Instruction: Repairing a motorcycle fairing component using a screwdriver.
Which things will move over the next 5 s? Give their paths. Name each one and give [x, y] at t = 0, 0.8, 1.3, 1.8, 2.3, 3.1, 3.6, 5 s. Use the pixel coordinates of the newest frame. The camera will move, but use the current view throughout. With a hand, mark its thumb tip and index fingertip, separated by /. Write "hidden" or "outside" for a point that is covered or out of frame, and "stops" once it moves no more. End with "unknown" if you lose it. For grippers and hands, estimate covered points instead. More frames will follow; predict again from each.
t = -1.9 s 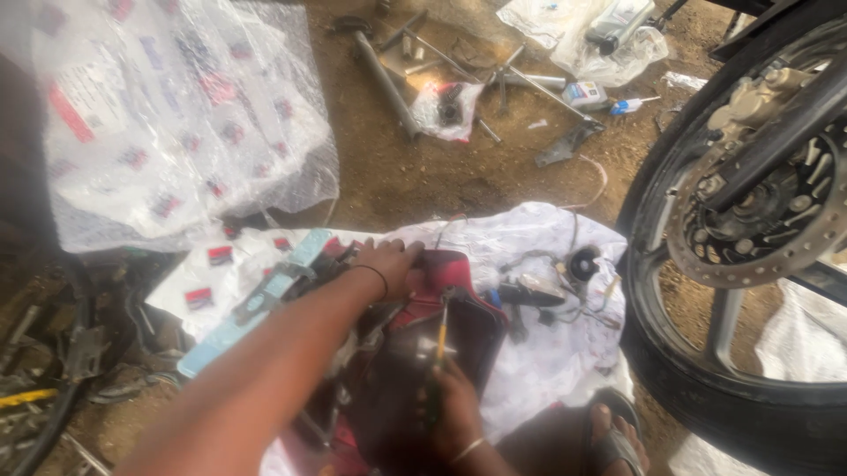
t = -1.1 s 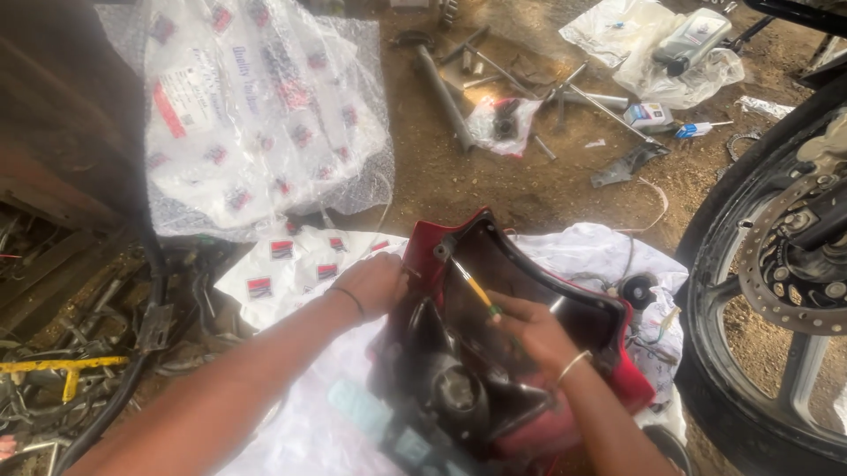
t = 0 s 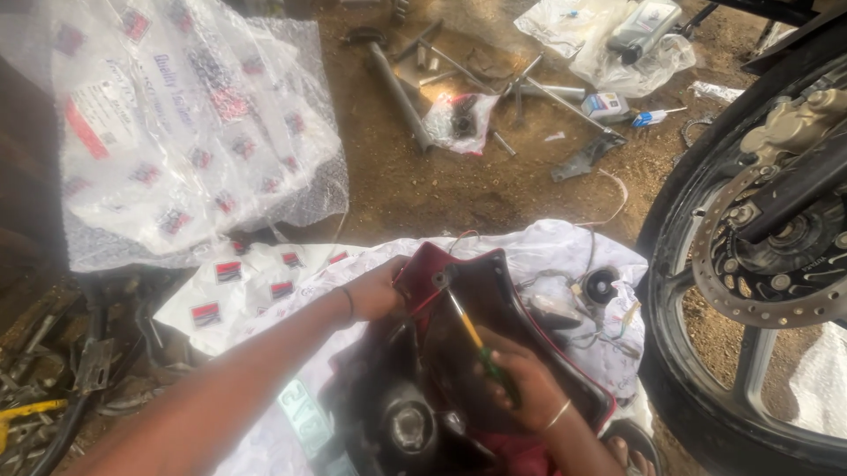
green and yellow screwdriver: [482, 352] [488, 344] [488, 346] [493, 350] [499, 353] [490, 349] [488, 348] [473, 336]
left hand: [413, 302]/[422, 268] [422, 310]/[430, 276] [417, 305]/[436, 273] [424, 305]/[434, 271] [447, 308]/[443, 250] [451, 304]/[451, 256] [440, 317]/[473, 300] [484, 398]/[492, 368]
right hand: [496, 354]/[477, 333] [485, 359]/[488, 329] [495, 353]/[482, 338] [515, 362]/[498, 345] [548, 361]/[529, 357] [530, 370]/[512, 383] [514, 374]/[513, 369] [508, 379]/[510, 365]

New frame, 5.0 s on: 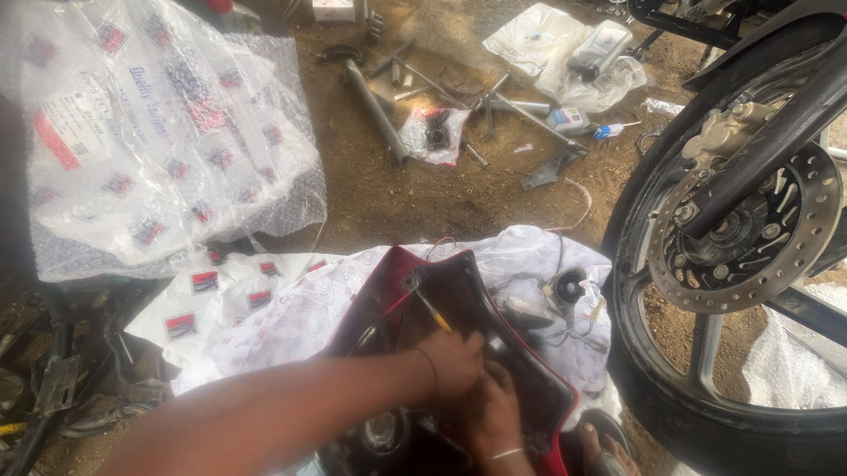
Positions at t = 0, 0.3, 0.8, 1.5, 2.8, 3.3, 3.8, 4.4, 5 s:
red and black motorcycle headlight fairing: [430, 370] [430, 370] [427, 374] [424, 377] [470, 385] [440, 382] [429, 399] [391, 339] [384, 343]
green and yellow screwdriver: [450, 333] [450, 331] [464, 345] [479, 339] [526, 347] [520, 335] [506, 384] [488, 338] [479, 337]
left hand: [463, 391]/[469, 362] [463, 389]/[488, 358] [423, 346]/[426, 319] [420, 320]/[423, 295] [306, 292]/[307, 283] [395, 294]/[402, 277] [410, 299]/[418, 269] [388, 252]/[388, 234] [395, 255]/[393, 236]
right hand: [485, 373]/[486, 360] [496, 365]/[465, 370] [485, 384]/[494, 378] [496, 377]/[504, 369] [548, 380]/[547, 373] [548, 321]/[546, 318] [515, 322]/[491, 347] [511, 301]/[495, 321] [501, 287]/[485, 324]

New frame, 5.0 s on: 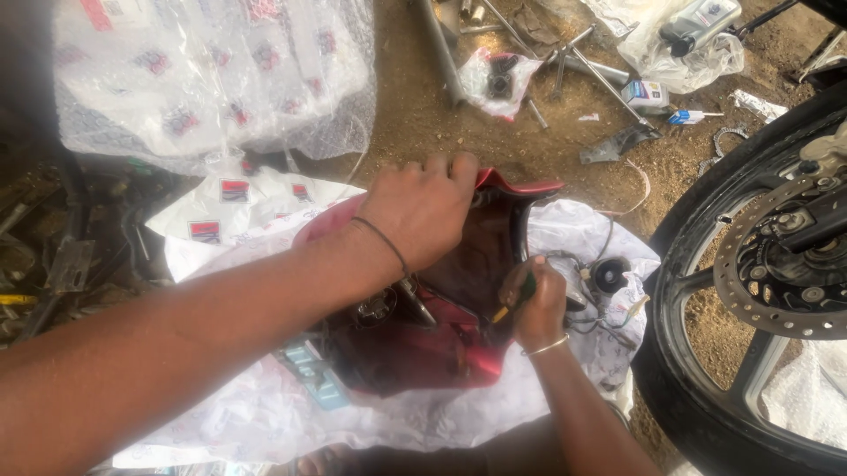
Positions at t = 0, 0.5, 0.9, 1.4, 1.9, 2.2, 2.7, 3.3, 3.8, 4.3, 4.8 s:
red and black motorcycle headlight fairing: [417, 288] [418, 290] [444, 296] [437, 299] [430, 301] [438, 301] [442, 302] [436, 301] [438, 301] [443, 304] [462, 306]
green and yellow screwdriver: [511, 304] [495, 292] [491, 325] [489, 329] [485, 334] [495, 336] [503, 338] [502, 341] [485, 338] [544, 363] [481, 345]
left hand: [450, 198]/[452, 175] [465, 210]/[458, 183] [496, 235]/[495, 200] [490, 234]/[493, 206] [482, 236]/[485, 208] [482, 230]/[492, 205] [482, 229]/[493, 198] [473, 223]/[487, 194] [474, 218]/[486, 192] [491, 214]/[502, 188] [521, 217]/[531, 194]
right hand: [547, 258]/[519, 292] [493, 250]/[486, 248] [496, 275]/[492, 278] [493, 304]/[483, 300] [495, 332]/[465, 301] [510, 334]/[501, 318] [499, 343]/[511, 315] [507, 369]/[515, 347] [475, 358]/[477, 342] [477, 376]/[486, 373] [465, 371]/[466, 359]

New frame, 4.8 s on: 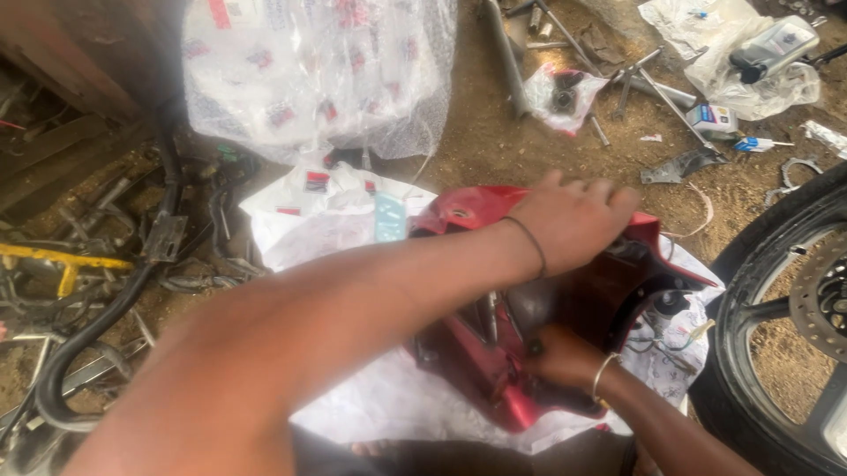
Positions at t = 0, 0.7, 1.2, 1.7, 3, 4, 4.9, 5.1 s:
red and black motorcycle headlight fairing: [536, 304] [582, 360] [533, 311] [497, 281] [510, 275] [515, 273] [494, 277] [486, 290]
green and yellow screwdriver: [536, 349] [556, 326] [576, 303] [596, 317] [555, 317] [543, 318] [527, 325] [520, 320]
left hand: [602, 222]/[614, 201] [671, 328]/[735, 318] [618, 225]/[637, 196] [527, 159]/[538, 140] [552, 174]/[564, 153] [554, 173]/[566, 152] [564, 167]/[560, 157] [566, 170]/[560, 162]
right hand: [519, 372]/[519, 361] [438, 354]/[442, 322] [599, 292]/[595, 281] [676, 292]/[643, 307] [595, 305]/[577, 311] [551, 310]/[537, 313] [534, 356]/[527, 334] [541, 340]/[540, 330]

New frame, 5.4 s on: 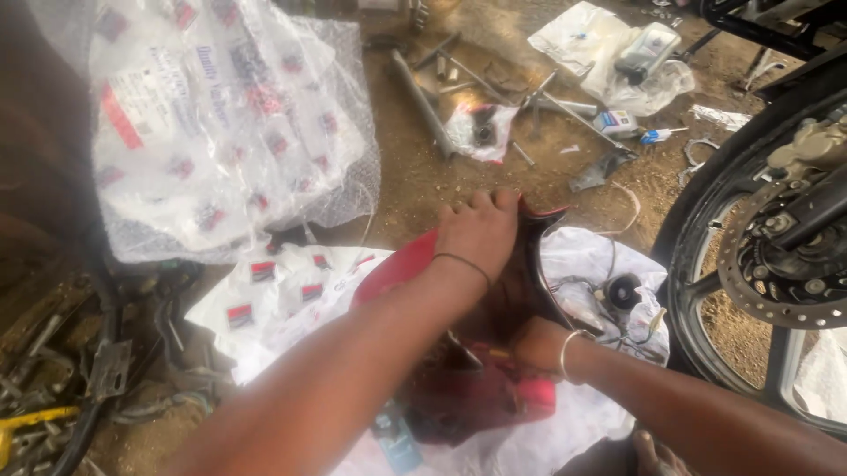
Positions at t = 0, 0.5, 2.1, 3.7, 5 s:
red and black motorcycle headlight fairing: [461, 331] [464, 328] [449, 368] [464, 346] [441, 392]
green and yellow screwdriver: [508, 354] [499, 352] [497, 394] hidden [496, 426]
left hand: [507, 211]/[497, 204] [507, 211]/[498, 199] [404, 273]/[397, 259] [419, 282]/[418, 257] [428, 274]/[422, 259]
right hand: [509, 365]/[522, 372] [498, 371]/[494, 358] [516, 375]/[503, 376] unknown

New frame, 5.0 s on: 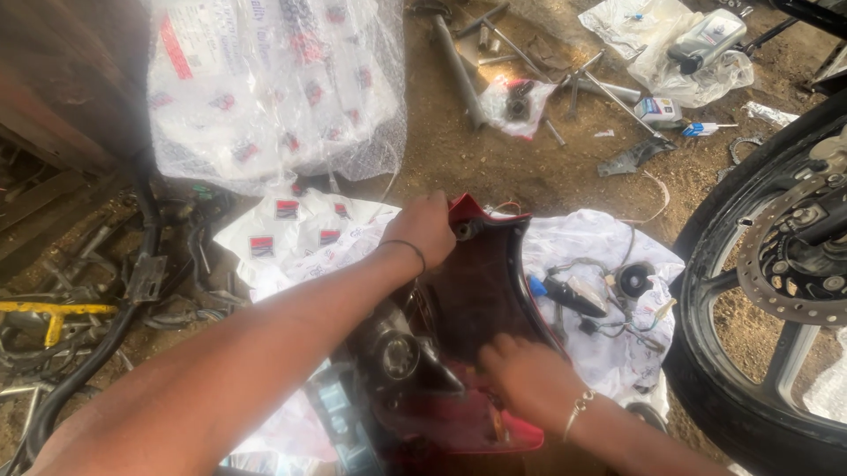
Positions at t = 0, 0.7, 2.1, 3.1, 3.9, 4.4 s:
red and black motorcycle headlight fairing: [439, 337] [440, 339] [439, 341] [505, 323] [513, 329] [502, 318]
green and yellow screwdriver: [487, 377] [483, 382] [504, 358] [585, 354] [457, 392] [551, 310]
left hand: [443, 227]/[439, 213] [442, 224]/[443, 210] [454, 225]/[452, 222] [507, 210]/[499, 203] [513, 229]/[509, 203] [473, 230]/[467, 201]
right hand: [488, 386]/[499, 363] [501, 397]/[496, 374] [516, 363]/[510, 344] [527, 361]/[520, 352] [390, 418]/[370, 392] [590, 259]/[582, 245]

